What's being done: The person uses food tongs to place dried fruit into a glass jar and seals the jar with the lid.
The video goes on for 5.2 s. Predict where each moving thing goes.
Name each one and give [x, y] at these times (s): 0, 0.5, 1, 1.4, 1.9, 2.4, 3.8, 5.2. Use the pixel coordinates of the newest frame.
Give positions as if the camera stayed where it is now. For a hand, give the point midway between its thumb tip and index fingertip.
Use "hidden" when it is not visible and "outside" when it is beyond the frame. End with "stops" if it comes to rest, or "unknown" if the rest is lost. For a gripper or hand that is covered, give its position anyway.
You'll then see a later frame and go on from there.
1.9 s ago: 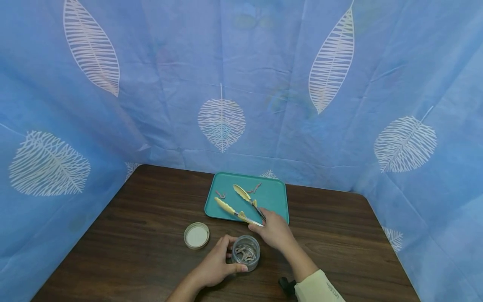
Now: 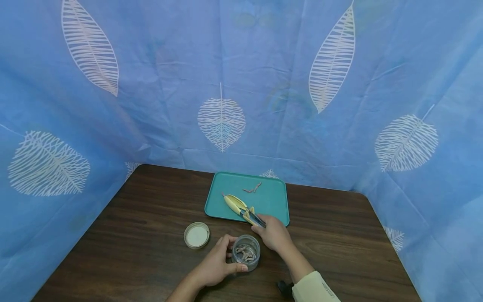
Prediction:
yellow-tipped metal tongs: [248, 215] [260, 225] [275, 236] [280, 244] [283, 256] [287, 275] [292, 267] [270, 220]
dried fruit strip: [224, 195] [236, 202] [249, 207] [252, 214] [252, 221] [247, 236] hidden hidden
right hand: [260, 220] [274, 233] [287, 246] [293, 257] [298, 270] [301, 289] [304, 277] [283, 226]

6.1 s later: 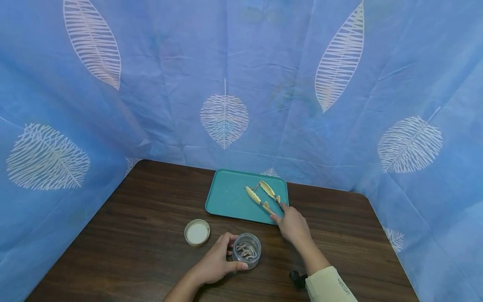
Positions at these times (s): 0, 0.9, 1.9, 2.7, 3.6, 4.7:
yellow-tipped metal tongs: [272, 204] [274, 204] [277, 214] [288, 243] [300, 265] [296, 268]
dried fruit strip: [257, 185] [256, 183] [253, 189] [254, 207] [260, 237] hidden
right hand: [282, 209] [286, 210] [292, 223] [301, 251] [314, 274] [310, 277]

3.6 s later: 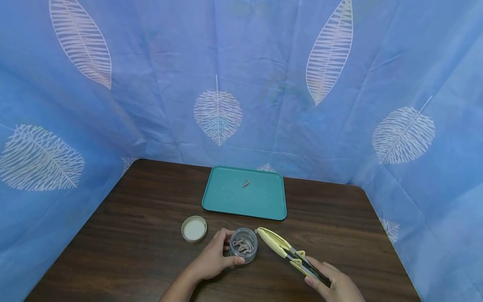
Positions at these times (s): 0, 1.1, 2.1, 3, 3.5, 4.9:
yellow-tipped metal tongs: [296, 258] [291, 262] [291, 246] [278, 217] [271, 204] [262, 197]
right hand: [310, 266] [305, 270] [302, 254] [288, 225] [284, 211] [273, 202]

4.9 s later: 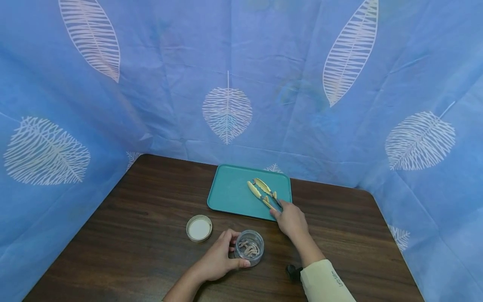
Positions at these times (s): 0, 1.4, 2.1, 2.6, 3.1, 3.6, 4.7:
yellow-tipped metal tongs: [269, 198] [281, 220] [287, 243] [287, 258] [289, 271] [288, 275] [328, 251]
dried fruit strip: [253, 183] [261, 196] [262, 213] [256, 226] [254, 241] [253, 243] hidden
right hand: [280, 204] [293, 228] [297, 253] [300, 269] [300, 284] [300, 286] [340, 263]

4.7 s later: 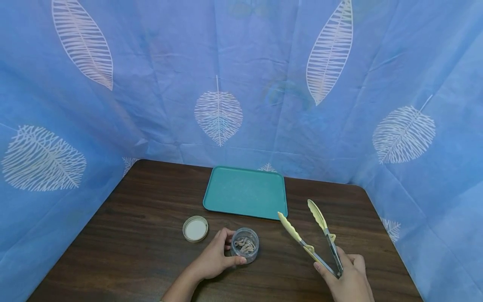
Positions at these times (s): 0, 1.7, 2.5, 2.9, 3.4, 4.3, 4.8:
yellow-tipped metal tongs: [320, 244] [344, 253] stops
right hand: [333, 256] [358, 273] [338, 247] [304, 241] [268, 239] [252, 242] [252, 242]

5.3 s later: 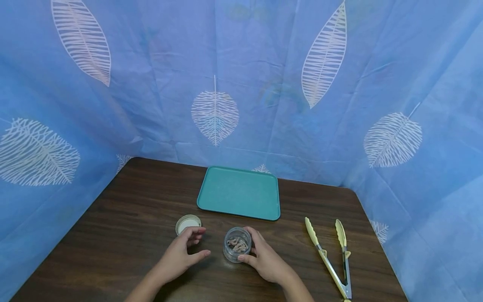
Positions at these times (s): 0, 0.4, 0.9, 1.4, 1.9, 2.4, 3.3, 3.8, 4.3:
round cream jar lid: [188, 226] [188, 226] [188, 228] [188, 228] [190, 231] [200, 236] [213, 235] [221, 238] [222, 244]
left hand: [214, 240] [192, 231] [190, 228] [193, 230] [195, 232] [205, 238] [222, 227] [230, 233] [233, 242]

